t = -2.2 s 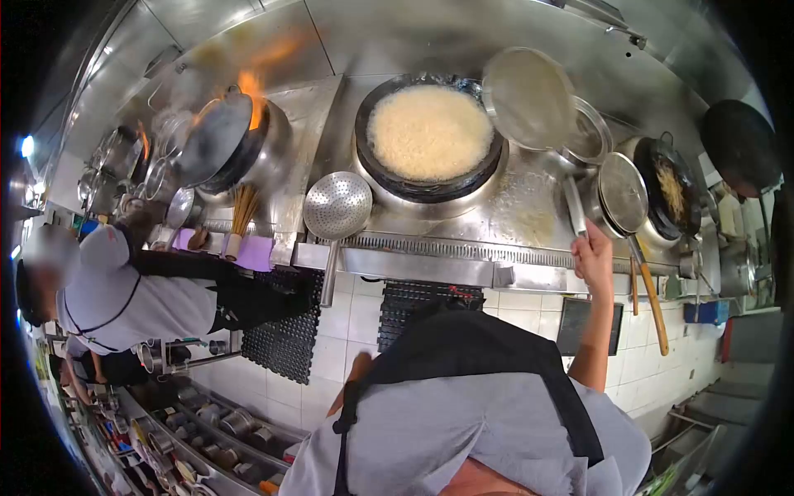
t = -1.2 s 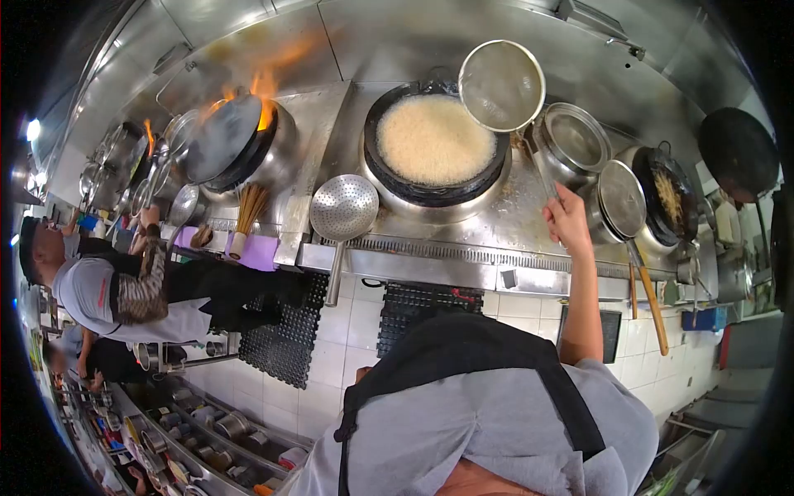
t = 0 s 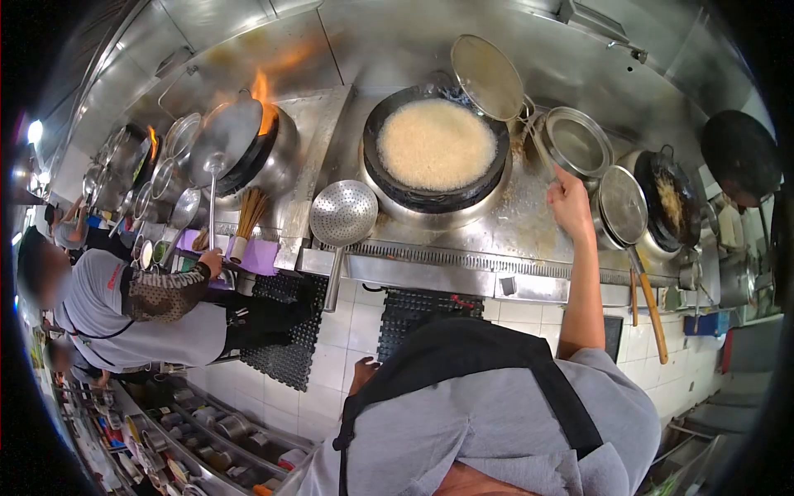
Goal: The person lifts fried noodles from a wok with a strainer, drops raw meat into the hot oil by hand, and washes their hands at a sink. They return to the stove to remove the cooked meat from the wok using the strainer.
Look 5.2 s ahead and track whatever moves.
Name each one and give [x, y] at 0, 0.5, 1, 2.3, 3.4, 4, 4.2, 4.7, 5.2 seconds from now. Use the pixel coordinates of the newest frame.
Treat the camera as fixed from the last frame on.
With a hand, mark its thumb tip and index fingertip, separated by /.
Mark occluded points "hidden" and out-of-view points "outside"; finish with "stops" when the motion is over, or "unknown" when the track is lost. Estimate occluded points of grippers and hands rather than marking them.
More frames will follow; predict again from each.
wire mesh strainer with metal handle: [493, 84] [465, 115] [432, 111] [438, 112] [469, 133] [425, 148] [448, 121] [445, 122] [453, 127]
left hand: [376, 361]/[374, 357] [376, 357]/[376, 358] [368, 361]/[370, 361] [361, 358]/[361, 355] [361, 361]/[362, 358] [360, 363]/[363, 362] [364, 373]/[364, 374] [358, 355]/[360, 353] [361, 367]/[361, 369]
right hand: [556, 189]/[554, 168] [533, 182]/[524, 166] [509, 170]/[495, 152] [518, 179]/[505, 158] [515, 235]/[511, 212] [528, 190]/[507, 168] [557, 197]/[541, 170] [508, 211]/[502, 188] [543, 204]/[529, 179]

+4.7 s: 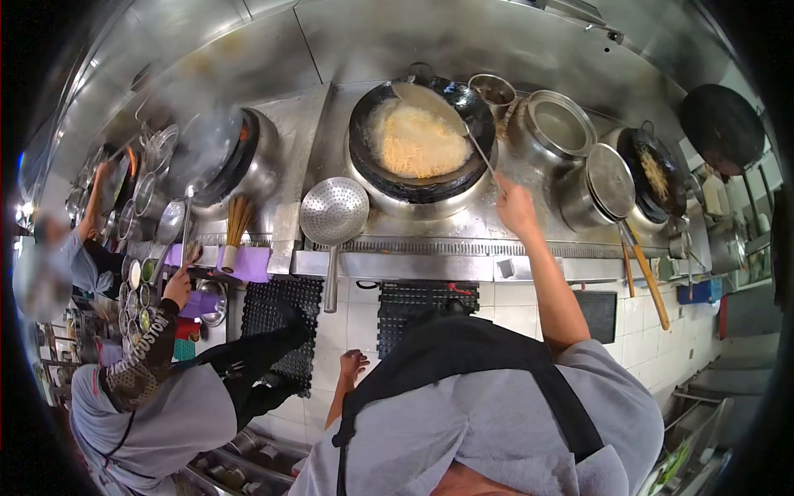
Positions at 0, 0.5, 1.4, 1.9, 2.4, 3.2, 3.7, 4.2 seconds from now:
wire mesh strainer with metal handle: [435, 109] [444, 113] [422, 141] [455, 113] [422, 140] [435, 113] [445, 132] [430, 118]
left hand: [362, 354]/[364, 351] [366, 366]/[367, 368] [365, 359]/[366, 354] [373, 361]/[372, 357] [368, 360]/[369, 361] [368, 352]/[369, 347] [377, 356]/[380, 356] [470, 299]/[473, 295]
right hand: [504, 193]/[496, 170] [538, 183]/[523, 160] [531, 182]/[506, 159] [511, 199]/[505, 174] [520, 182]/[499, 161] [502, 183]/[490, 162] [567, 179]/[543, 156] [507, 197]/[501, 178]

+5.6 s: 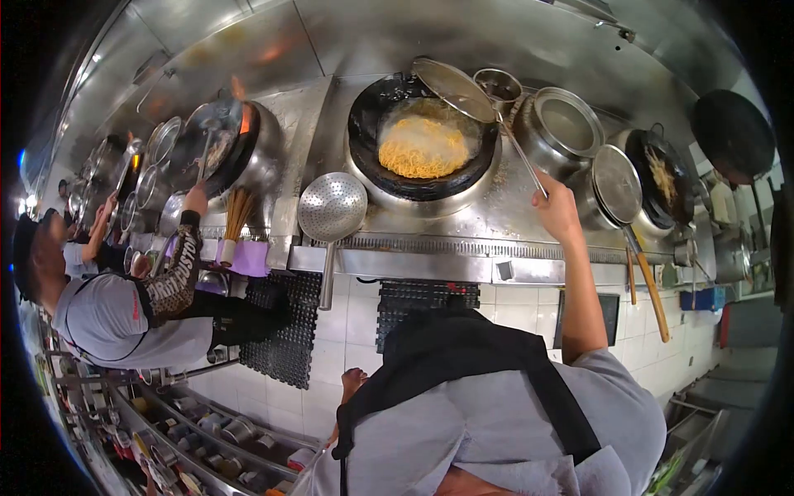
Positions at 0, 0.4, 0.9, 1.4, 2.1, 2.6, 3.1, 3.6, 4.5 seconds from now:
wire mesh strainer with metal handle: [459, 93] [489, 94] [423, 152] [460, 87] [421, 132] stops
left hand: [366, 371]/[363, 374] [373, 356]/[374, 354] [367, 351]/[370, 351] [371, 364]/[370, 364] [367, 374]/[369, 375] [391, 435]/[394, 432] [382, 471]/[386, 471] outside outside
right hand: [542, 196]/[536, 169] [547, 191]/[544, 166] [483, 206]/[481, 204] [495, 192]/[495, 172] [463, 209]/[466, 188] [430, 345]/[425, 345] [391, 393]/[392, 391] [342, 447]/[346, 444] [436, 422]/[441, 422]

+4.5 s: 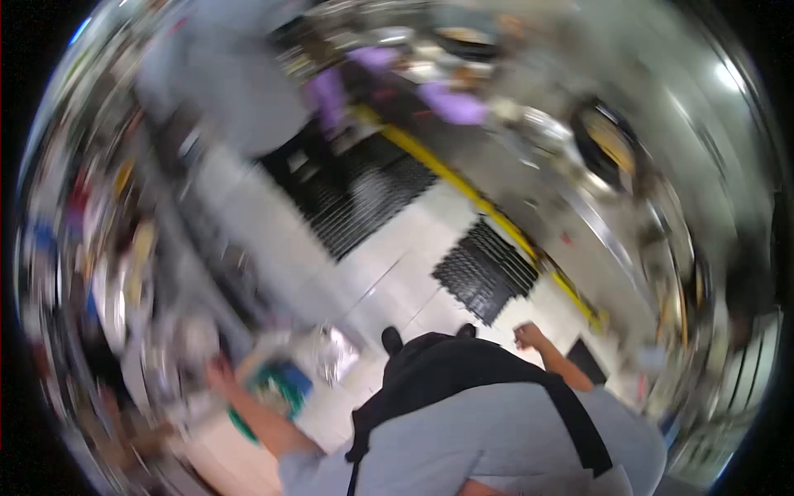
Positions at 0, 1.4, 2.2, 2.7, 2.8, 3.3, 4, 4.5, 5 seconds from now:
small steel bowl of raw meat: [195, 339] [596, 206] stops
wok spatula with wooden handle: [668, 310] [668, 310] [678, 295] [719, 321] [722, 330] [718, 338] [715, 341] [714, 329] [675, 306]
left hand: [207, 356]/[213, 353] [580, 208]/[577, 205] [555, 335]/[549, 336] [606, 331]/[602, 330] [602, 344]/[599, 345] [591, 399]/[589, 401] [630, 376]/[628, 374] [591, 392]/[589, 389] [535, 435]/[531, 435]
right hand: [514, 331]/[513, 336] [579, 391]/[574, 391] [657, 324]/[659, 321] [703, 350]/[702, 343] [707, 358]/[707, 352] [711, 354]/[710, 354] [705, 371]/[706, 363] [698, 357]/[702, 349] [661, 337]/[668, 328]

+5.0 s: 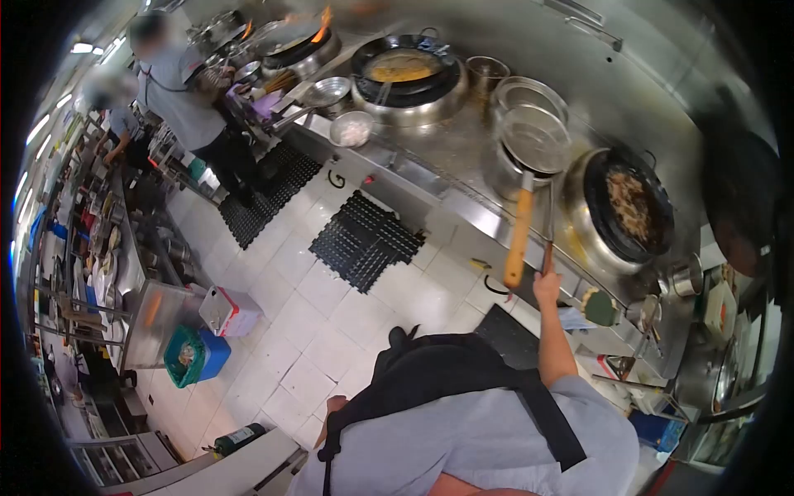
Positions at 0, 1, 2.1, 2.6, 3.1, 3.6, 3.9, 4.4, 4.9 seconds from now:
wire mesh strainer with metal handle: [397, 71] [401, 64] [388, 61] [419, 31] [437, 51] [385, 64] [400, 59] [543, 133] [540, 141]
wok spatula with wooden handle: [551, 221] [547, 261] stops
left hand: [354, 401]/[351, 400] [265, 305]/[267, 309] [265, 175]/[267, 176] [278, 202]/[282, 199] [275, 209]/[270, 209] [273, 197]/[275, 198] [269, 203]/[272, 204] [296, 269]/[297, 272] [332, 316]/[334, 315]
right hand: [540, 275]/[554, 260] [394, 101]/[404, 87] [381, 82]/[381, 83] [379, 72]/[390, 64] [413, 76]/[417, 76] [383, 79]/[382, 81] [397, 87]/[397, 89] [489, 186]/[496, 183] [478, 257]/[452, 258]

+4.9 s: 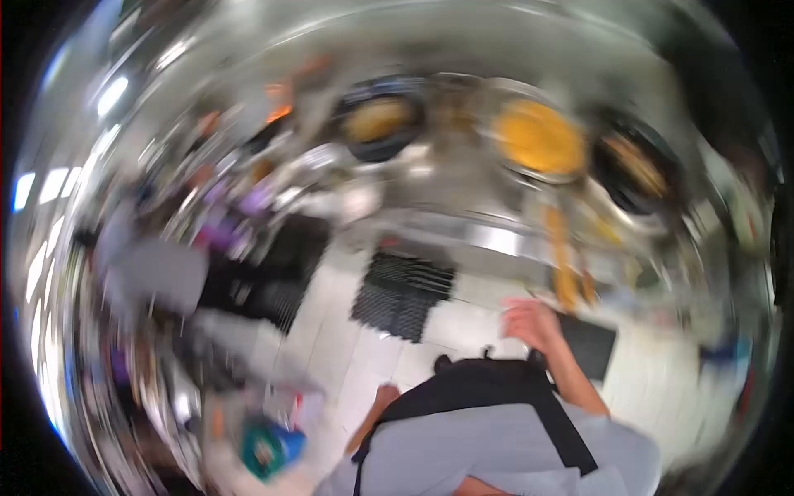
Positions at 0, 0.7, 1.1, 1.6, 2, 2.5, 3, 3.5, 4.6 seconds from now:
small steel bowl of raw meat: [360, 196] [360, 196] [360, 196] [360, 196] [360, 196] [360, 196] [338, 176] [314, 160] [309, 150]
metal tongs: hidden [694, 285] [654, 273] [552, 246] [409, 216] [365, 202] [342, 150] [363, 117] [354, 116]
piece of raw meat: hidden hidden hidden hidden hidden hidden [313, 149] [338, 119] [332, 115]
left hand: [401, 381]/[402, 380] [494, 363]/[492, 358] unknown
right hand: [532, 297]/[507, 304] [695, 300]/[701, 290] unknown

